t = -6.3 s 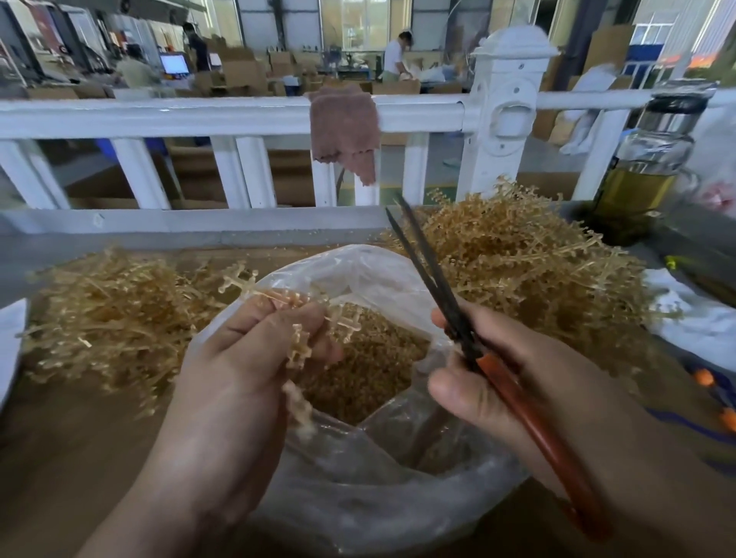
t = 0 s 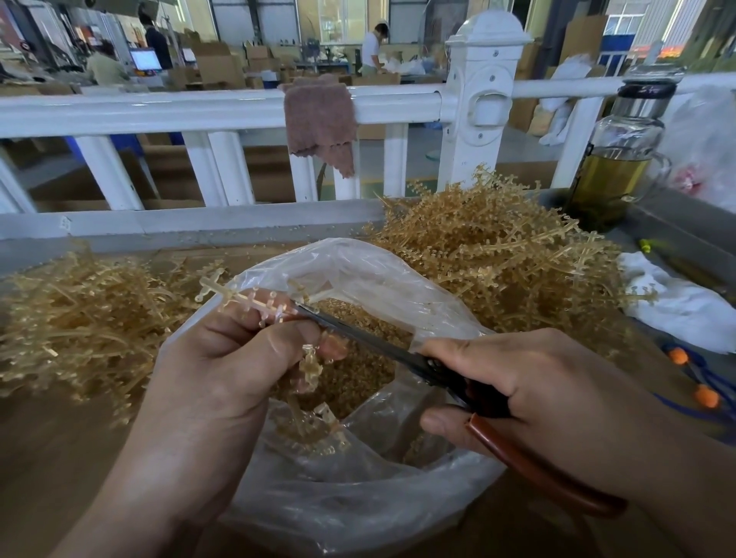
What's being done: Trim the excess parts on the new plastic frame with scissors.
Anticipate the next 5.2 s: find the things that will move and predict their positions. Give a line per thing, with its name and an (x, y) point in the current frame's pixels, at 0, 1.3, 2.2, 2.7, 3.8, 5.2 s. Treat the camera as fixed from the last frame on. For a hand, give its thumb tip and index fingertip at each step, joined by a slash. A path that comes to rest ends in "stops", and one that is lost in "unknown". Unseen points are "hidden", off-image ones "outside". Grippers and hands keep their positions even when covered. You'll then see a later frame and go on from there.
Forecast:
translucent amber plastic frame: (287, 324) (304, 331) (320, 325) (327, 325) (326, 327) (323, 330)
left hand: (302, 335)/(309, 331) (283, 328)/(304, 324) (308, 313)/(294, 323) (311, 313)/(302, 326) (310, 311)/(305, 332) (295, 291)/(290, 315)
right hand: (426, 419)/(394, 353) (415, 420)/(392, 356) (415, 422)/(404, 349) (414, 413)/(408, 348) (410, 410)/(407, 333) (411, 410)/(405, 350)

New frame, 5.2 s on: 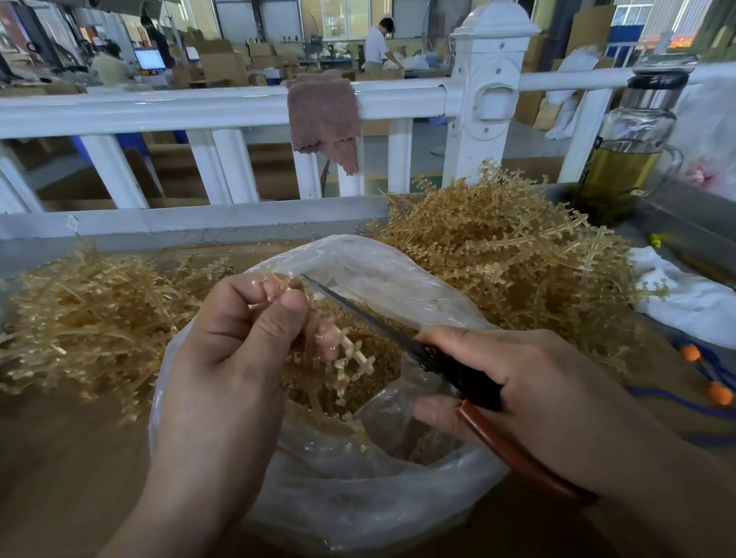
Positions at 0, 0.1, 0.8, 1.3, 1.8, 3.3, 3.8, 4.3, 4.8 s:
red-handled scissors: (432, 359) (430, 364) (428, 360) (423, 364) (426, 364) (426, 367) (421, 368) stops
translucent amber plastic frame: (328, 328) (330, 330) (336, 332) (338, 334) (335, 339) (335, 340) (342, 341) stops
left hand: (300, 289)/(295, 313) (290, 286)/(304, 314) (300, 296)/(314, 323) (306, 301)/(317, 324) (301, 299)/(312, 328) (299, 299)/(310, 332) (286, 290)/(307, 318) (296, 290)/(317, 314) (291, 297)/(310, 317)
right hand: (417, 409)/(411, 348) (413, 412)/(406, 358) (407, 409)/(404, 346) (405, 404)/(412, 347) (410, 399)/(416, 358) (407, 399)/(413, 365) (401, 402)/(407, 369) (409, 399)/(421, 388) (399, 407)/(414, 386)

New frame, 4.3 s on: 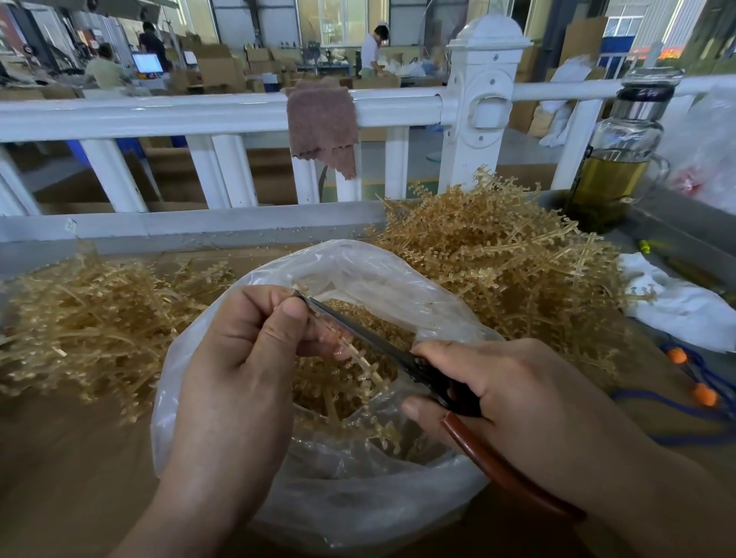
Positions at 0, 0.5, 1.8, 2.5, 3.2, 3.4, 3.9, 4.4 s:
red-handled scissors: (420, 368) (415, 369) (418, 368) (417, 368) (432, 339) (418, 346) (496, 296) (475, 306)
translucent amber plastic frame: (345, 344) (345, 345) (346, 347) (347, 349) (343, 346) (362, 351) (385, 329) (380, 332)
left hand: (297, 293)/(318, 317) (293, 301)/(311, 320) (295, 296)/(321, 321) (299, 299)/(326, 325) (293, 296)/(314, 315) (317, 306)/(329, 324) (411, 366)/(407, 345) (388, 380)/(367, 363)
right hand: (407, 398)/(418, 389) (397, 407)/(411, 387) (401, 400)/(406, 367) (401, 396)/(405, 374) (405, 379)/(397, 335) (375, 400)/(373, 331) (434, 340)/(443, 275) (430, 340)/(433, 282)

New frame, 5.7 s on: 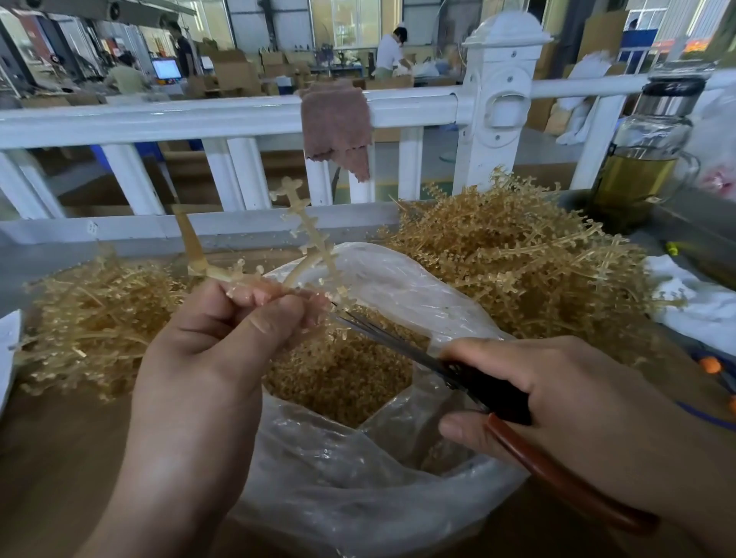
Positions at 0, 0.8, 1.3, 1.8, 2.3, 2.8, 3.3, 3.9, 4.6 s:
red-handled scissors: (455, 374) (469, 326) (487, 316) (478, 338) (462, 373) (458, 379) (461, 378) (467, 381) (464, 384)
translucent amber plastic frame: (285, 282) (383, 330) (385, 342) (290, 294) (260, 285) (264, 285) (268, 286) (281, 294) (269, 291)
left hand: (294, 294)/(297, 304) (412, 381)/(402, 370) (427, 400)/(424, 393) (326, 315)/(321, 329) (300, 312)/(293, 342) (306, 302)/(293, 339) (312, 312)/(302, 313) (324, 316)/(308, 340) (310, 311)/(299, 338)
right hand: (441, 430)/(431, 378) (429, 365)/(421, 314) (441, 348)/(446, 294) (445, 388)/(429, 319) (448, 432)/(423, 369) (437, 438)/(434, 388) (445, 437)/(432, 380) (449, 432)/(438, 393) (450, 443)/(433, 392)

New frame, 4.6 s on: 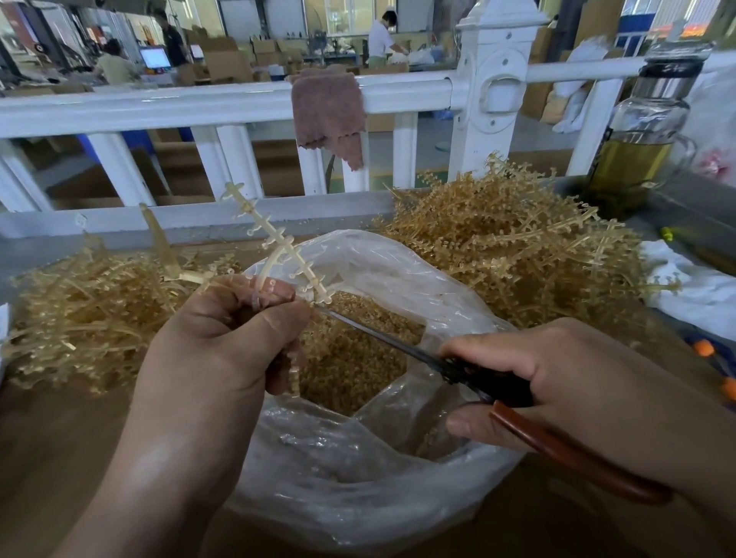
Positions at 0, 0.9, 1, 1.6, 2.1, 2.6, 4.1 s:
translucent amber plastic frame: (259, 280) (258, 280) (258, 280) (257, 280) (268, 279) (263, 276) (275, 283)
left hand: (301, 300)/(290, 326) (302, 301)/(290, 326) (300, 301)/(288, 327) (293, 301)/(290, 310) (307, 305)/(301, 321) (324, 300)/(301, 320) (310, 305)/(305, 322)
right hand: (442, 428)/(426, 379) (447, 443)/(398, 356) (444, 439)/(401, 340) (443, 432)/(416, 372) (435, 414)/(431, 372) (437, 415)/(428, 367) (447, 416)/(429, 348)

